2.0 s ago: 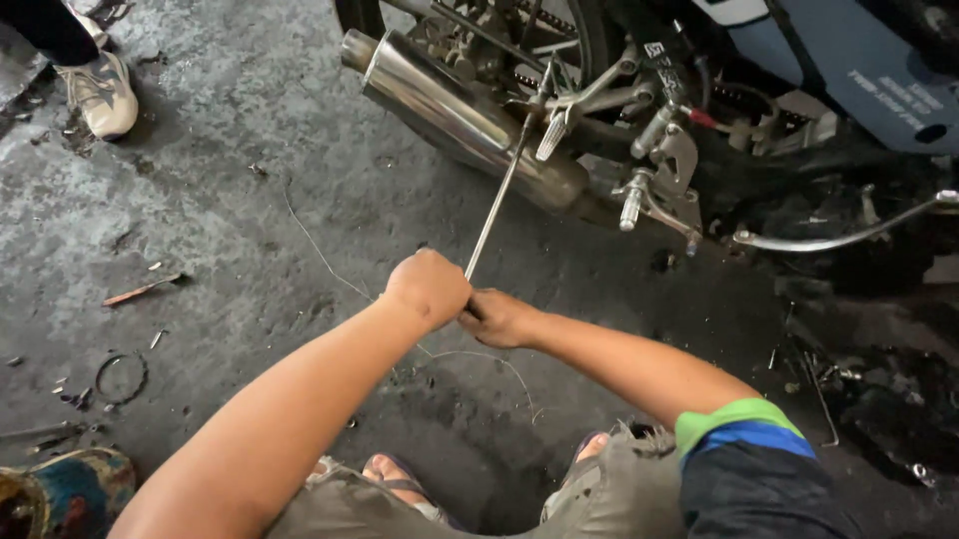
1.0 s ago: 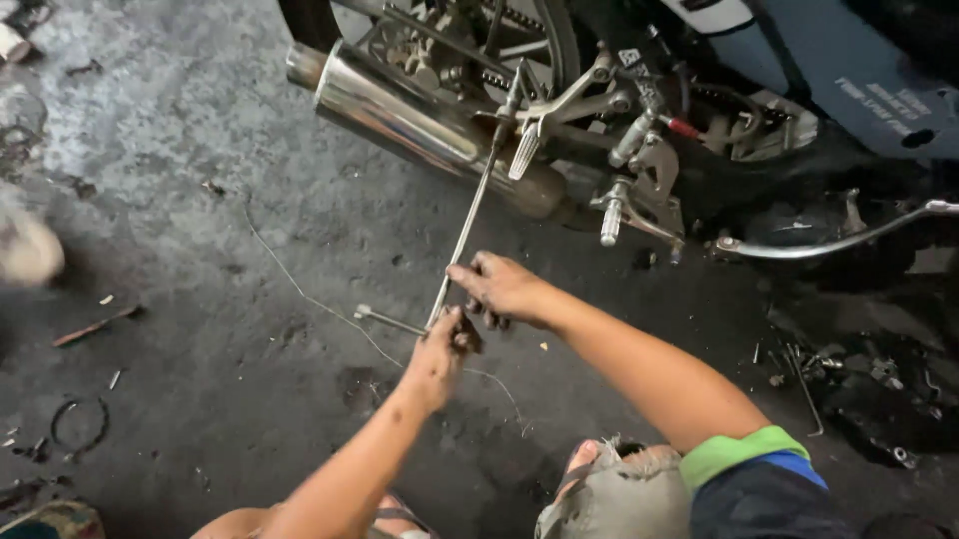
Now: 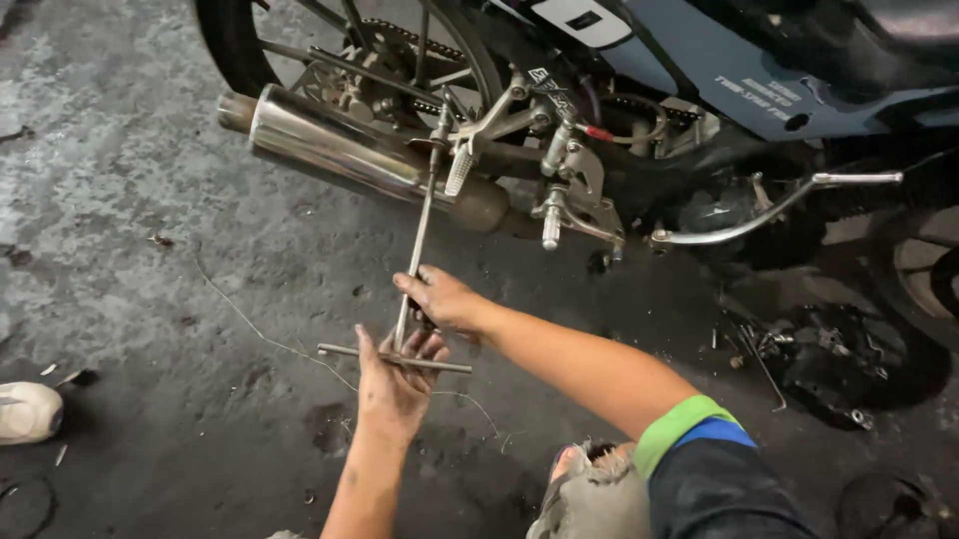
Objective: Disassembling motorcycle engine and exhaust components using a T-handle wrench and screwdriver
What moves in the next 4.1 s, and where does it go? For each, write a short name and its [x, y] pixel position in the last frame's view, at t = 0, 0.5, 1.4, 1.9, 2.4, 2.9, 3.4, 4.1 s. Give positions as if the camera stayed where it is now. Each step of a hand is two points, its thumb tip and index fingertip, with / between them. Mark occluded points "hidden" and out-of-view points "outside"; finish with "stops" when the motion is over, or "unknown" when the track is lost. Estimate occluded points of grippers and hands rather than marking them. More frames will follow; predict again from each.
left hand: [357, 332]/[402, 329] [412, 359]/[398, 321] [391, 352]/[408, 336] [424, 378]/[385, 336] [380, 353]/[406, 346] [431, 379]/[390, 337] [354, 353]/[372, 345] [366, 344]/[405, 337]
right hand: [401, 279]/[407, 297] [418, 274]/[416, 289] [401, 289]/[399, 325] [395, 292]/[389, 326] [396, 285]/[394, 313] [405, 270]/[400, 294] [401, 267]/[399, 291] [410, 265]/[408, 289]

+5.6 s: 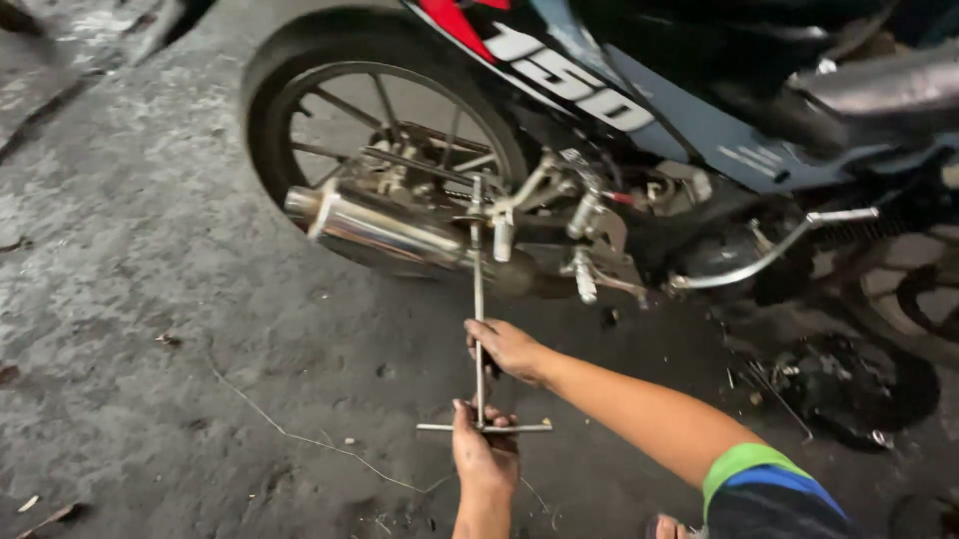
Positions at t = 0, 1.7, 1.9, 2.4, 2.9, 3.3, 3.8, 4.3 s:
T-handle socket wrench: [478, 317] hidden hidden [676, 370] stops
exhaust pipe with chrome muffler: [512, 274] [589, 284] [606, 285] [640, 282] [686, 281] [699, 286] [619, 315] [649, 311]
left hand: [456, 404]/[473, 406] [633, 328]/[634, 319] [647, 298]/[654, 289] [653, 296]/[649, 293] [649, 311]/[649, 312] [654, 317]/[646, 319] [583, 353]/[586, 348] [578, 346]/[575, 349]
right hand: [471, 324]/[472, 349] [846, 263]/[835, 274] [861, 253]/[853, 266] [846, 267]/[841, 280] [862, 305]/[862, 314] [876, 304]/[877, 312] [758, 348]/[761, 355] [745, 338]/[742, 355]

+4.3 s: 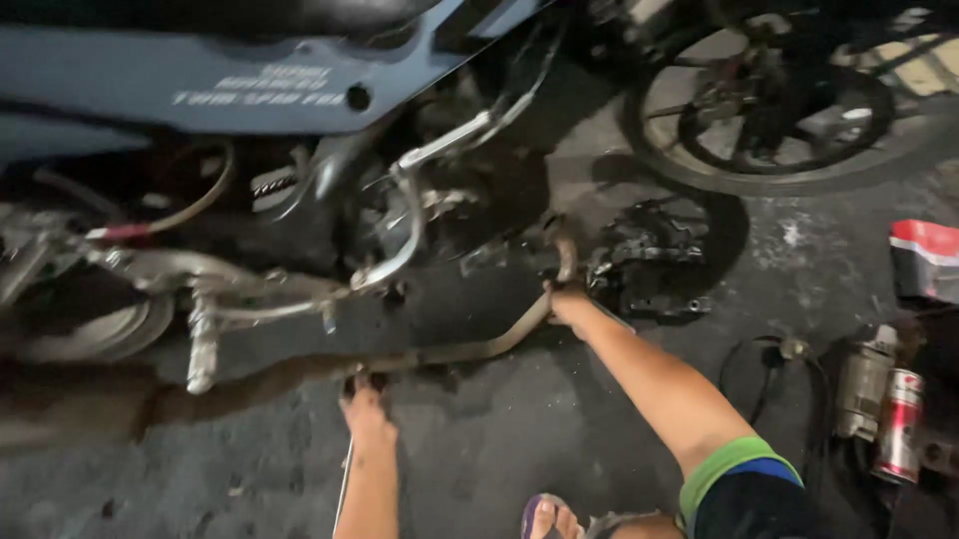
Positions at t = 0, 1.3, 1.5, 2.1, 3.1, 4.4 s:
exhaust pipe with chrome muffler: [322, 368] [394, 388] stops
left hand: [352, 381]/[362, 378] [421, 360]/[413, 346] [481, 289]/[464, 266] [473, 120]/[444, 111] [473, 131]/[459, 124] [482, 110]/[453, 108]
right hand: [544, 274]/[554, 288] [510, 153]/[533, 142] [491, 152]/[512, 142] [493, 171]/[509, 147] [511, 142]/[519, 134] [520, 160]/[524, 153]

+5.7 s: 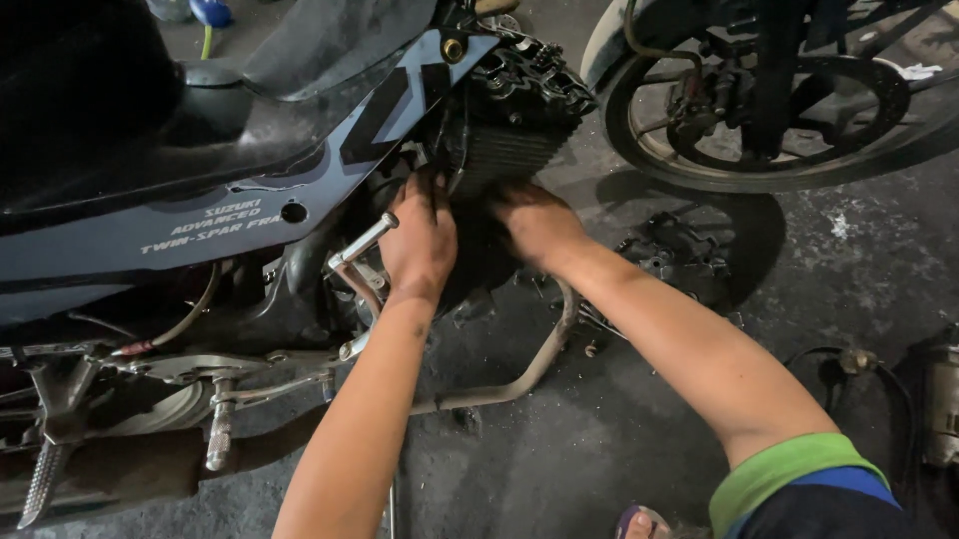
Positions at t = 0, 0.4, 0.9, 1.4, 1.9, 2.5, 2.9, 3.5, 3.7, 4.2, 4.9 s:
left hand: [445, 184]/[436, 190] [445, 185]/[437, 187] [447, 190]/[437, 188] [443, 216]/[433, 193] [446, 201]/[434, 196] [444, 200]/[435, 196] [446, 198]/[437, 195] [447, 196]/[440, 196] [449, 200]/[439, 198] stops
right hand: [488, 221]/[492, 212] [488, 231]/[497, 211] [498, 242]/[497, 207] [486, 225]/[500, 216] [493, 243]/[494, 215] [491, 234]/[506, 204] [485, 236]/[500, 216] [495, 235]/[509, 203] [504, 225]/[518, 228] [492, 221]/[506, 218] [509, 232]/[514, 213]

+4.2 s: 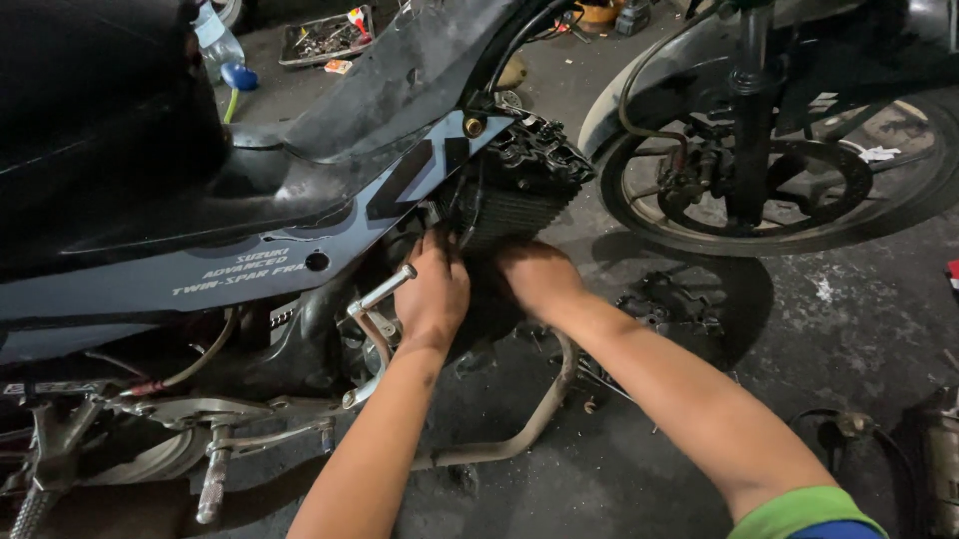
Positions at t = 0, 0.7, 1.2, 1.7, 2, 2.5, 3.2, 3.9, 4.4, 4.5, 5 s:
left hand: [457, 244]/[448, 247] [456, 250]/[445, 243] [456, 250]/[446, 241] [456, 246]/[446, 243] [458, 246]/[450, 242] [456, 244]/[449, 245] [458, 244]/[450, 246] [459, 244]/[450, 246] [457, 250]/[448, 247] [457, 243]/[449, 244] [478, 244]/[448, 244]
right hand: [495, 267]/[507, 265] [510, 278]/[514, 261] [495, 282]/[509, 249] [516, 298]/[522, 290] [519, 289]/[511, 280] [503, 284]/[506, 261] [510, 294]/[515, 276] [560, 247]/[525, 253] [565, 298]/[533, 266] [565, 295]/[542, 275] [496, 282]/[508, 265]

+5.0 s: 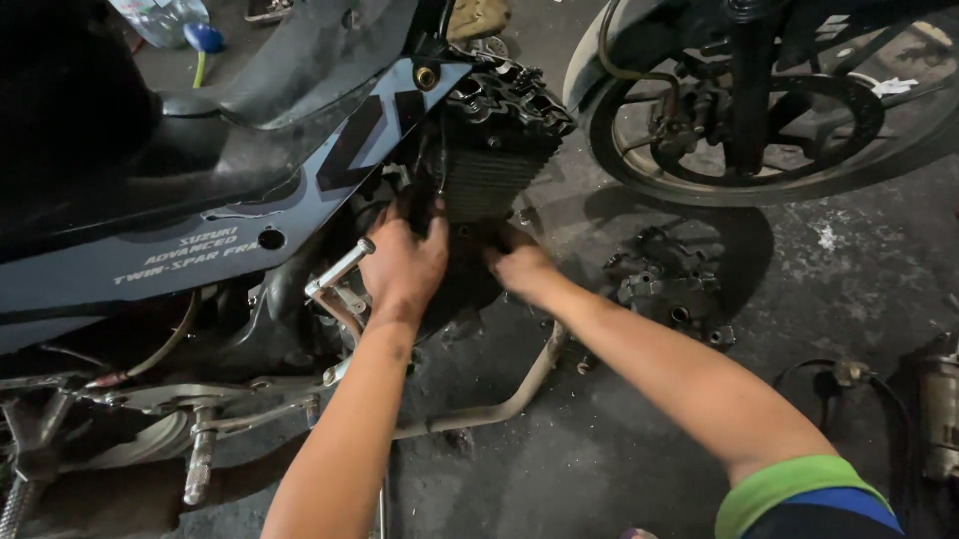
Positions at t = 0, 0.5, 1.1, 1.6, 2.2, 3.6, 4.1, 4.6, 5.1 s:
metal ratchet wrench: hidden hidden hidden hidden hidden hidden [51, 414] outside [146, 433]
left hand: [448, 210]/[418, 212] [428, 211]/[409, 209] [391, 152]/[401, 137] [393, 146]/[409, 185] [425, 288]/[414, 258] outside [33, 428]/[29, 424] outside [91, 502]/[89, 463]
right hand: [478, 248]/[491, 230] [464, 258]/[479, 242] [588, 281]/[583, 271] [582, 323]/[581, 302] [586, 311]/[599, 316] [398, 446]/[375, 407] [251, 433]/[230, 385] [296, 421]/[280, 377] [362, 370]/[342, 323]

